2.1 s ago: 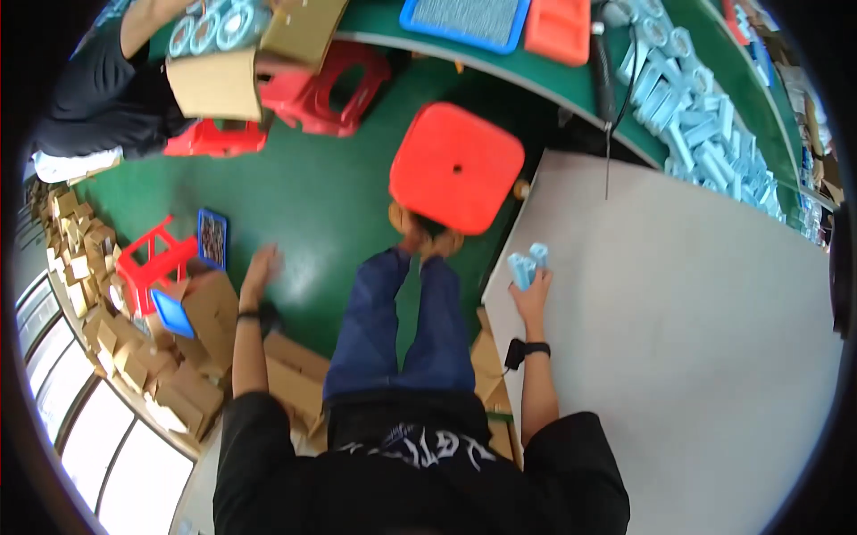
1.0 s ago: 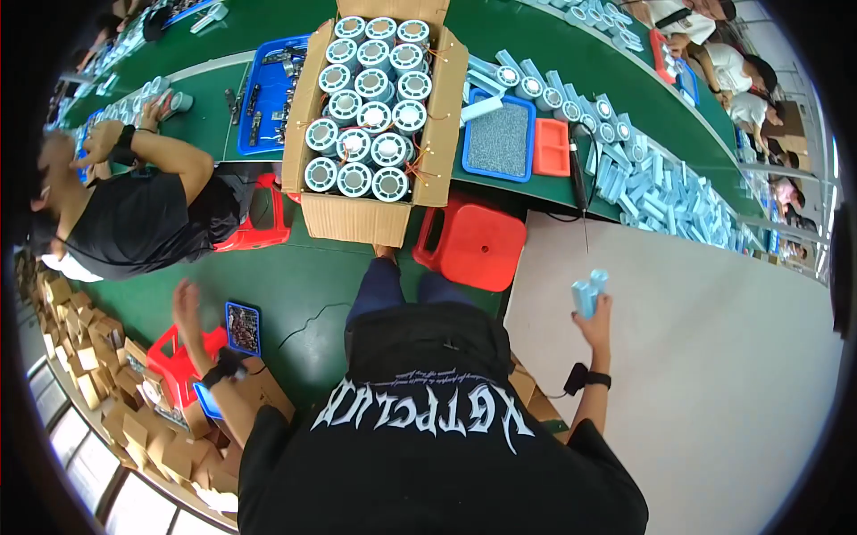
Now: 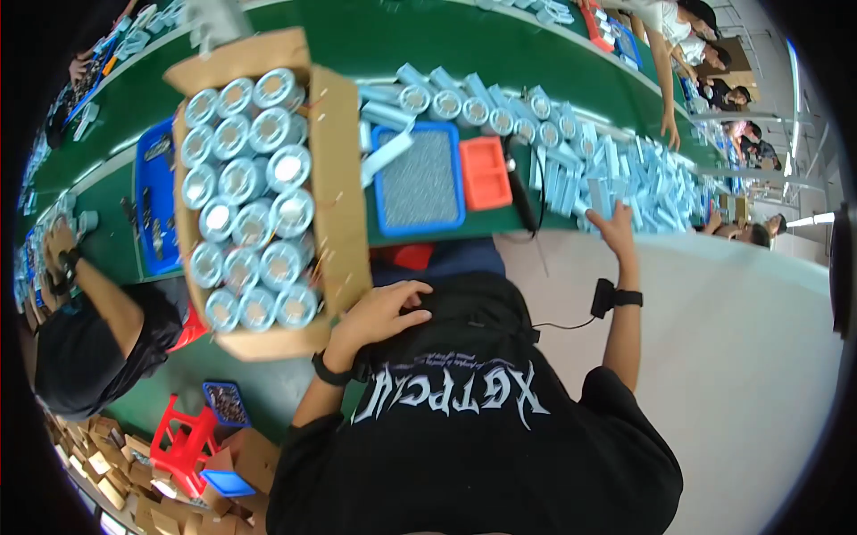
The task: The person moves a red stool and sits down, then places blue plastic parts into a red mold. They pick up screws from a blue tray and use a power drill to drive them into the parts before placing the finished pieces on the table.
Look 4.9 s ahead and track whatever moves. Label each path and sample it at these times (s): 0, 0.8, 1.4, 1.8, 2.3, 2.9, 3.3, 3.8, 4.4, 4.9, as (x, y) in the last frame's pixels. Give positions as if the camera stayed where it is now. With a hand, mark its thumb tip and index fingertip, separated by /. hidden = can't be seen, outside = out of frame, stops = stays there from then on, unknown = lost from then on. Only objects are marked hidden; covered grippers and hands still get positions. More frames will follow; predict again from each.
bunch of light blue plastic handle covers: (601, 198) (611, 163) hidden hidden hidden hidden hidden hidden hidden hidden
black electric screwdriver: (521, 195) (521, 195) (521, 195) (512, 182) (498, 182) (605, 206) (614, 192) (603, 191) (606, 173) (605, 173)
left hand: (426, 323)/(426, 303) (375, 201)/(364, 189) (375, 201)/(365, 192) (370, 204)/(360, 195) (406, 200)/(401, 184) (467, 201)/(466, 175) (471, 199)/(463, 171) (467, 177)/(460, 148) (599, 215)/(615, 131) (613, 194)/(637, 132)
right hand: (587, 223)/(615, 206) (601, 172)/(619, 163) (533, 208)/(541, 190) (515, 206)/(531, 181) (502, 199)/(516, 166) (571, 210)/(601, 184) (608, 211)/(619, 171) (599, 221)/(616, 169) (597, 197)/(603, 152) (598, 185)/(604, 149)

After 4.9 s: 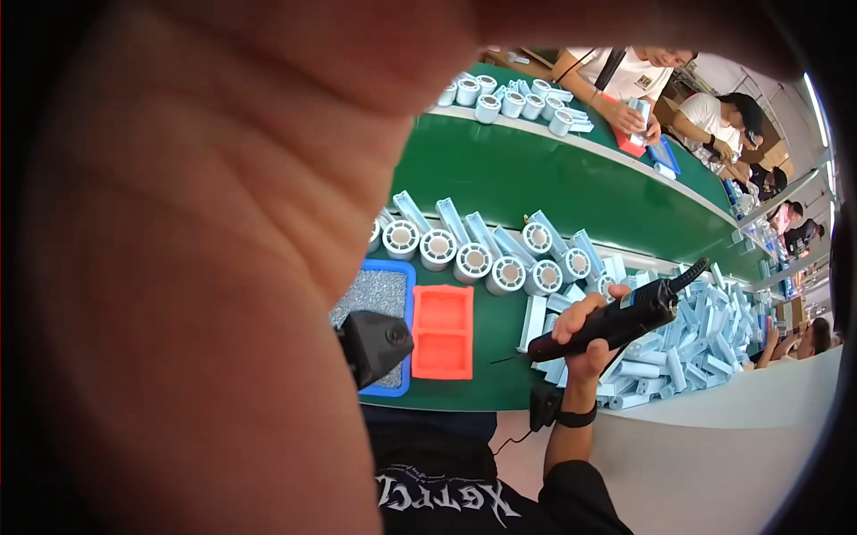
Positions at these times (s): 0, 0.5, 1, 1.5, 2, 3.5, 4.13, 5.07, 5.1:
black electric screwdriver: (609, 325) (617, 333) (613, 336) (601, 358) (586, 340) (511, 354) (494, 349) (498, 361) (498, 361)
light blue handheld fan body: (309, 298) (309, 298) (309, 298) (309, 298) (309, 298) (313, 316) (314, 318) (318, 302) (317, 301)
left hand: (405, 391)/(392, 110) (285, 400)/(158, 169) (277, 222)/(233, 155) (357, 396)/(355, 361) (395, 340)/(390, 324) (331, 327)/(321, 311) (326, 325)/(319, 317) (316, 318)/(314, 306) (316, 317)/(314, 306)
right hand: (595, 347)/(615, 284) (606, 359)/(625, 297) (606, 355)/(622, 295) (579, 411)/(609, 312) (576, 392)/(599, 289) (497, 360)/(524, 325) (492, 362)/(510, 325) (614, 283)/(620, 255) (613, 284)/(620, 256)

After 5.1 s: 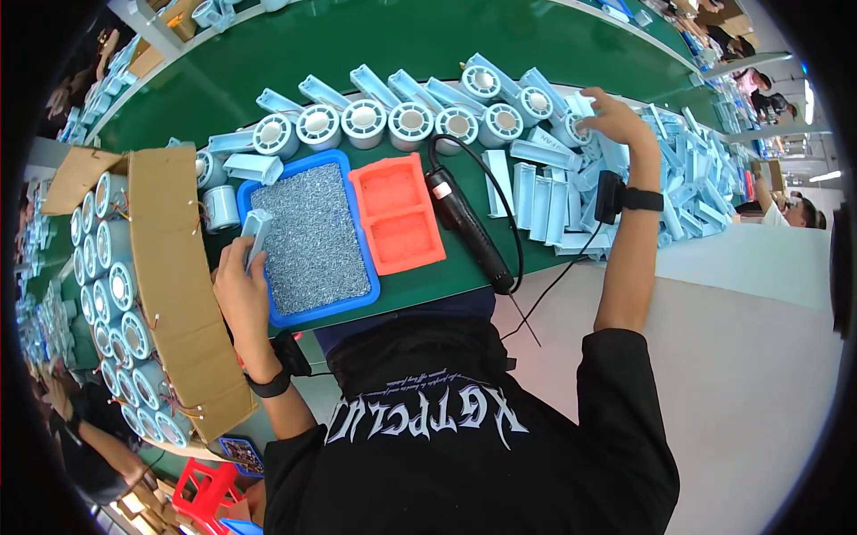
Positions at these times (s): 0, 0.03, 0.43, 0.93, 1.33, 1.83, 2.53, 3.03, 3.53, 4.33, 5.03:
black electric screwdriver: (469, 230) (469, 230) (469, 230) (469, 230) (469, 230) (469, 230) (469, 230) (469, 230) (469, 230) (469, 230) (453, 210)
light blue handheld fan body: (253, 235) (252, 234) (249, 232) (247, 247) (255, 252) (252, 256) (299, 300) (388, 169) (384, 184) (403, 190) (389, 182)
light blue handheld fan body: (577, 123) (577, 123) (572, 127) (567, 110) (563, 105) (572, 112) (606, 218) (474, 232) (406, 237) (401, 254) (404, 246)
left hand: (257, 253)/(249, 242) (257, 253)/(249, 242) (256, 251)/(246, 240) (252, 265)/(243, 252) (257, 274)/(250, 265) (261, 280)/(252, 264) (312, 316)/(297, 300) (405, 166)/(386, 153) (381, 199)/(372, 185) (388, 217)/(387, 196) (339, 253)/(337, 230)
right hand: (582, 120)/(582, 90) (581, 121)/(582, 92) (553, 122)/(556, 101) (562, 108)/(567, 95) (547, 93)/(555, 79) (554, 98)/(566, 99) (617, 197)/(565, 109) (491, 205)/(479, 193) (410, 246)/(419, 211) (427, 261)/(411, 235) (461, 242)/(466, 196)

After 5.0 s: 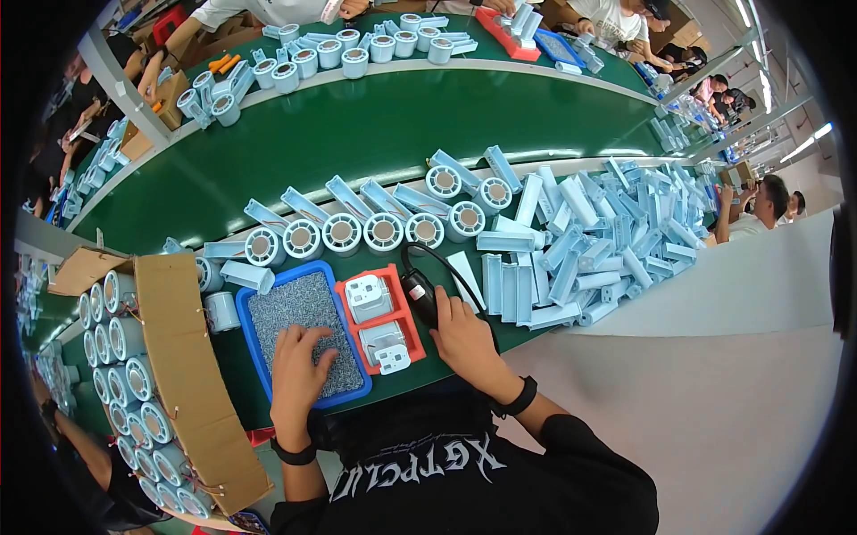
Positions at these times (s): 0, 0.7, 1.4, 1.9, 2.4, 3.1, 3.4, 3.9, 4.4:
black electric screwdriver: (427, 305) (541, 354) (710, 360) (658, 349) (592, 321) (552, 345) (497, 379) (463, 386) (481, 363)
light blue handheld fan body: (384, 348) (384, 348) (395, 346) (397, 348) (399, 346) (397, 346) (392, 347) (392, 347) (404, 344)
left hand: (330, 354)/(326, 335) (331, 355)/(332, 348) (385, 359)/(383, 350) (391, 358)/(389, 351) (393, 356)/(394, 350) (389, 358)/(389, 355) (347, 359)/(344, 352) (341, 360)/(339, 356) (383, 347)/(378, 343)
right hand: (438, 332)/(438, 292) (505, 392)/(544, 304) (776, 414)/(786, 349) (751, 429)/(741, 385) (681, 379)/(665, 269) (631, 412)/(619, 320) (519, 443)/(532, 395) (479, 435)/(468, 401) (548, 462)/(463, 377)

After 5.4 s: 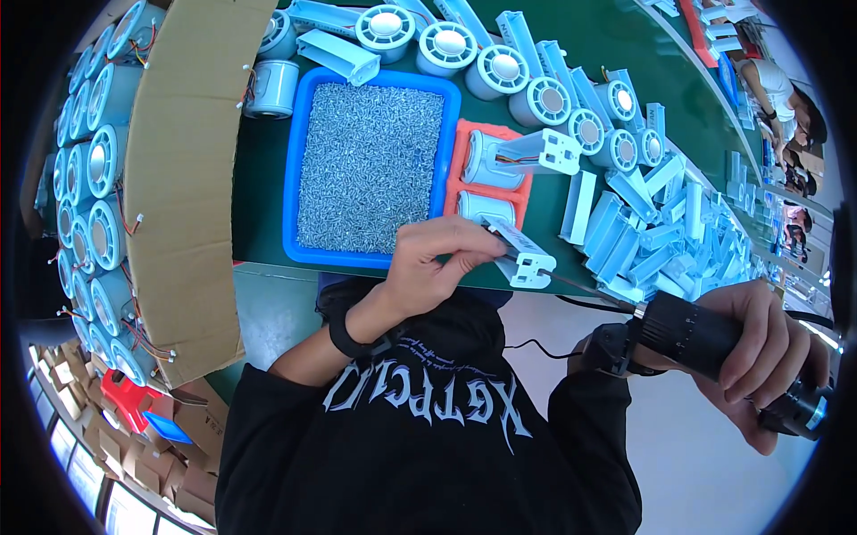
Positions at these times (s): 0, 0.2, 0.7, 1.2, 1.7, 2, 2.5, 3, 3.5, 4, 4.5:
black electric screwdriver: (726, 357) (710, 369) (671, 367) (680, 345) (725, 343) (729, 323) (685, 356) (667, 358) (728, 394) (783, 341) (754, 318)
left hand: (487, 254)/(493, 248) (482, 244)/(492, 237) (395, 211)/(401, 203) (468, 220)/(480, 212) (474, 226)/(483, 216) (477, 242)/(485, 236) (435, 233)/(447, 201) (478, 251)/(493, 216) (475, 250)/(494, 214) (397, 222)/(399, 206) (453, 182)/(456, 172)
right hand: (758, 448)/(812, 385) (741, 474)/(802, 413) (684, 463)/(783, 438) (700, 479)/(781, 407) (749, 452)/(805, 387) (770, 426)/(811, 345) (690, 418)/(719, 413) (695, 465)/(760, 429) unknown

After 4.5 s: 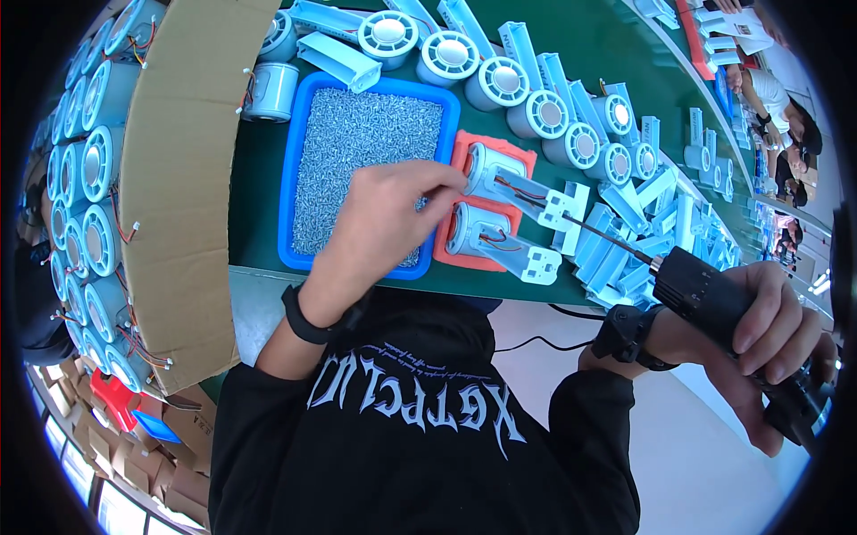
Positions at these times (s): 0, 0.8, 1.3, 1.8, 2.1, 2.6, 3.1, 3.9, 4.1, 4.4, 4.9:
black electric screwdriver: (739, 334) (747, 307) (709, 317) (711, 303) (715, 296) (718, 280) (722, 257) (742, 295) (738, 300) (726, 303) (721, 292)
left hand: (450, 194)/(453, 183) (499, 198)/(514, 187) (414, 195)/(417, 175) (420, 188)/(417, 183) (448, 201)/(453, 191) (486, 174)/(495, 158) (489, 188)/(501, 171) (491, 191)/(505, 181) (493, 194)/(511, 183) (409, 191)/(416, 174) (433, 180)/(431, 177)
right hand: (756, 461)/(806, 381) (785, 411)/(824, 332) (735, 417)/(781, 374) (718, 473)/(809, 375) (729, 464)/(808, 360) (741, 445)/(822, 316) (761, 416)/(821, 275) (782, 416)/(826, 318) (777, 428)/(823, 334) (745, 454)/(820, 343) (733, 456)/(825, 321)

